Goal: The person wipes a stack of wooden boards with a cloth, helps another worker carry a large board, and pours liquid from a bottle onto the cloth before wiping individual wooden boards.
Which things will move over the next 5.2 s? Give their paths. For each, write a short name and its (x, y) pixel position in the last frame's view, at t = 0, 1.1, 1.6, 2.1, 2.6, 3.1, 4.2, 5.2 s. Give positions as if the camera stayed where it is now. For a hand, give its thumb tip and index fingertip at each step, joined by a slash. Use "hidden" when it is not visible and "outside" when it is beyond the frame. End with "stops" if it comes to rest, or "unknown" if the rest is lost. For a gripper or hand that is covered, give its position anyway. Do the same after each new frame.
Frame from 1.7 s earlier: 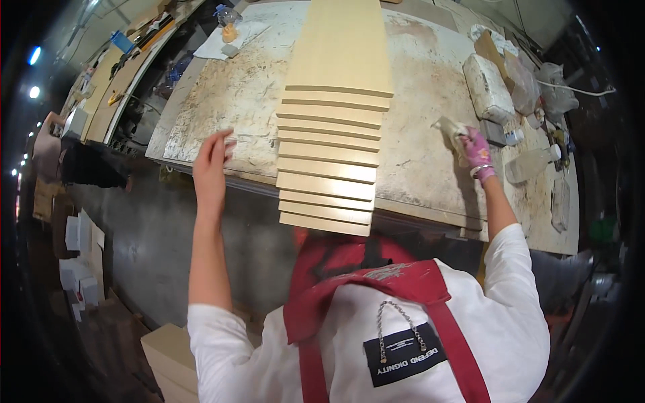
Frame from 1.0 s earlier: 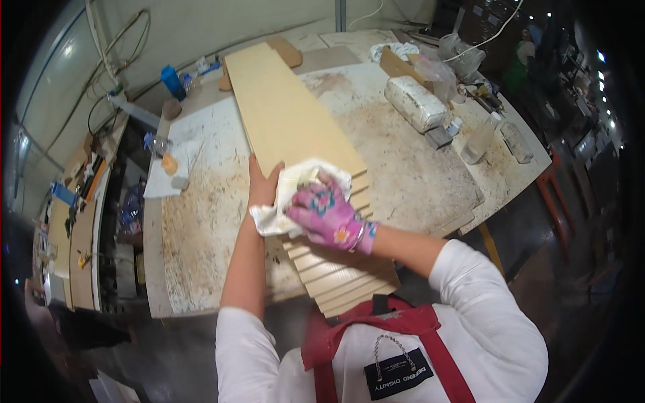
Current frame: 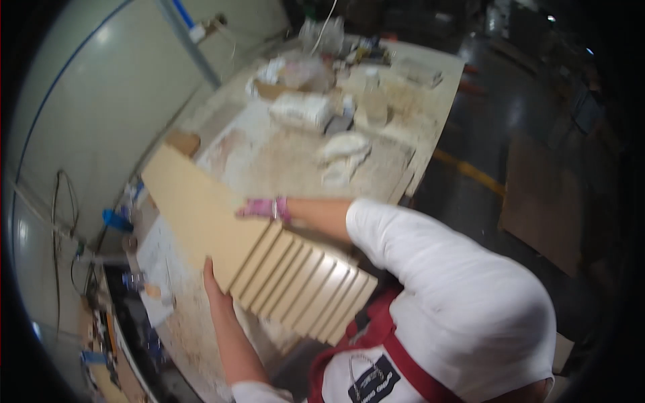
white cloth: (344, 157) (344, 157) (344, 157) (344, 157) (330, 150) (292, 110) (308, 99) (308, 99)
stack of light wooden boards: (242, 237) (246, 233) (240, 241) (251, 246) (252, 247) (246, 242) (245, 235) (345, 196)
left hand: (208, 252)/(215, 244) (257, 289)/(268, 285) (258, 289)/(269, 284) (248, 297)/(262, 290) (255, 301)/(239, 296) (254, 302)/(237, 299) (263, 305)/(273, 305) (291, 248)/(298, 252)
right hand: (236, 213)/(235, 203) (267, 221)/(267, 217) (268, 217)/(264, 224) (298, 238)/(296, 232) (343, 140)/(327, 128) (305, 115)/(298, 94) (357, 278)/(351, 284) (375, 234)/(374, 234)

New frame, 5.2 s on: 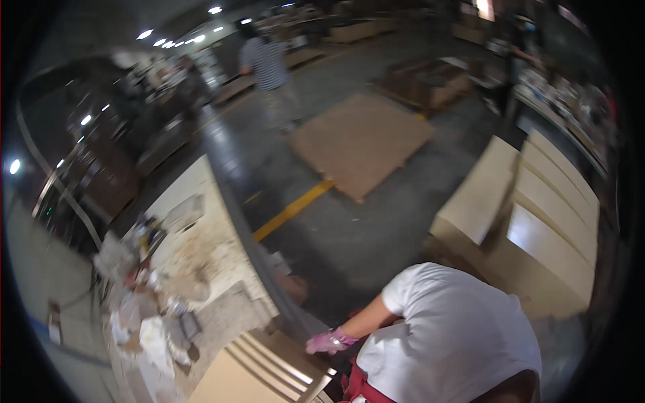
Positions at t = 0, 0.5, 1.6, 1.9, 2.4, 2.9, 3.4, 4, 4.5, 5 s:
stack of light wooden boards: (257, 378) hidden (247, 325) (244, 361) (239, 389) (224, 371) (218, 360) (210, 357) (208, 345) (236, 362)
left hand: outside (201, 389)/(197, 384) (196, 396)/(184, 390) (201, 400)/(180, 391) (202, 396)/(188, 390) (186, 372)/(175, 373) outside outside outside outside
right hand: (306, 358)/(307, 355) (314, 369)/(308, 355) (311, 354)/(318, 362) (323, 373)/(324, 362) (325, 364)/(310, 340) (294, 325)/(268, 298) (258, 281)/(258, 285) (261, 266)/(264, 269) (290, 231)/(292, 242) (277, 256)/(273, 264)

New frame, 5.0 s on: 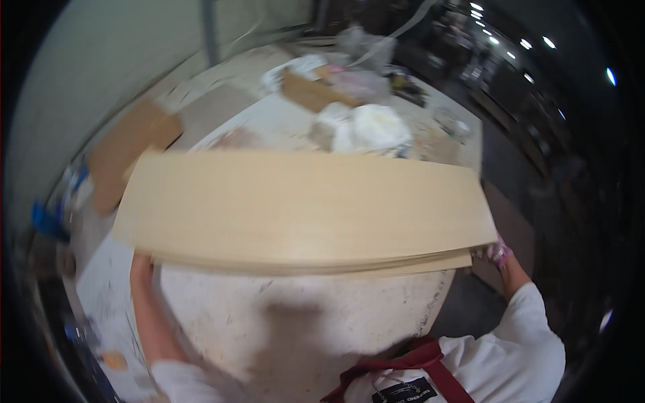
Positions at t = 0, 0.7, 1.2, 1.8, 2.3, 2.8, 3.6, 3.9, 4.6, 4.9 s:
white cloth: (371, 129) (371, 129) (371, 129) (371, 129) (371, 129) (354, 127) (246, 397) outside (357, 283) (400, 222)
stack of light wooden boards: (307, 210) (321, 324) (319, 328) (312, 321) (332, 320) (315, 315) stops
left hand: (148, 233)/(150, 227) outside outside outside outside outside outside outside outside outside
right hand: (485, 230)/(476, 228) (457, 204)/(447, 205) (447, 178)/(437, 186) (442, 181)/(430, 181) (405, 130)/(397, 106) (361, 106)/(355, 90) (289, 395)/(264, 382) outside (392, 315)/(379, 308) (427, 264)/(416, 262)

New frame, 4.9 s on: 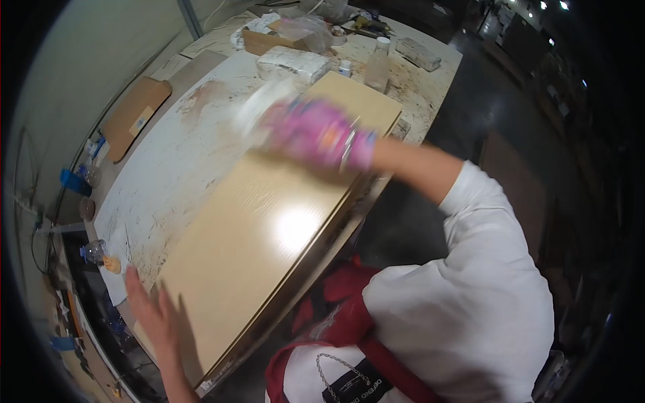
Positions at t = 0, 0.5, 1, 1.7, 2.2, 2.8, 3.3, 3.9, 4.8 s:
white cloth: (264, 111) (282, 105) (232, 247) (216, 267) (167, 335) (163, 371) (149, 376) (140, 296) (213, 191)
left hand: (158, 291)/(133, 268) (199, 234)/(189, 216) (196, 231)/(185, 215) (154, 241)/(146, 223) (205, 333)/(190, 329) (169, 347)/(158, 343) (145, 336)/(141, 338) (121, 286)/(123, 291) (189, 176)/(180, 162)
right hand: (301, 149)/(278, 141) (325, 131)/(310, 118) (295, 255)/(269, 231) (272, 262)/(241, 240) (299, 144)/(283, 120) (221, 202)/(214, 180) (223, 205)/(212, 184) (225, 207)/(215, 185) (225, 165)/(221, 160)

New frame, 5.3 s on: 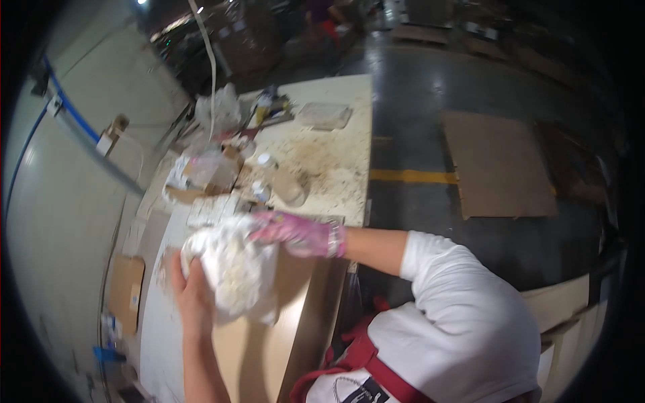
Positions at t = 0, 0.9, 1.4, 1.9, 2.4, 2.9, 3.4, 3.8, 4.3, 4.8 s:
white cloth: (234, 270) (398, 223) (384, 229) (285, 129) (300, 161) (348, 140) (339, 187) (334, 200) stops
clear plastic bottle with white cap: (282, 181) (282, 181) (282, 181) (282, 181) (300, 170) (317, 164) (302, 189) (299, 196) (295, 199) (288, 197)
left hand: (202, 262)/(199, 250) (255, 262)/(251, 248) (260, 259)/(256, 247) (266, 266)/(258, 248) (262, 253)/(258, 239) (313, 197)/(296, 152) (284, 211)/(288, 177) (281, 223)/(283, 184) (281, 221)/(275, 189) (266, 217)/(266, 184)
right hand: (261, 250)/(245, 229) (427, 175)/(405, 170) (411, 192)/(397, 186) (269, 161)/(253, 140) (296, 163)/(282, 146) (351, 132)/(344, 118) (346, 165)/(333, 164) (337, 178)/(322, 178) (341, 179)/(325, 177) (346, 167)/(327, 171)

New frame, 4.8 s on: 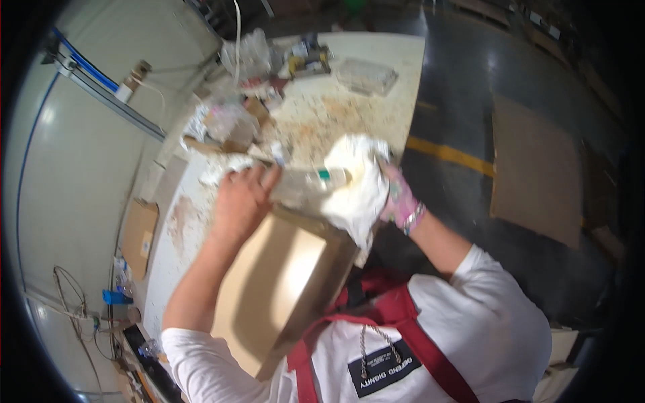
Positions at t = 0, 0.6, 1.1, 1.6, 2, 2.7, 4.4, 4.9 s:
white cloth: (357, 186) (360, 195) (351, 143) (378, 176) (368, 179) (323, 209) (181, 396) (187, 388)
clear plastic bottle with white cap: (300, 185) (302, 179) (306, 141) (306, 143) (306, 129) (306, 129) hidden hidden
left hand: (274, 202)/(277, 167) (277, 195)/(282, 162) (315, 164)/(305, 138) (313, 157)/(299, 140) (318, 183)/(321, 172) (170, 371)/(179, 368) (229, 377)/(217, 370) (229, 368)/(216, 360)
right hand: (376, 155)/(353, 155) (381, 159)/(355, 160) (376, 119)/(358, 117) (402, 158)/(389, 154) (392, 161)/(377, 156) (353, 203)/(335, 181) (187, 394)/(184, 390) (188, 384)/(179, 385)

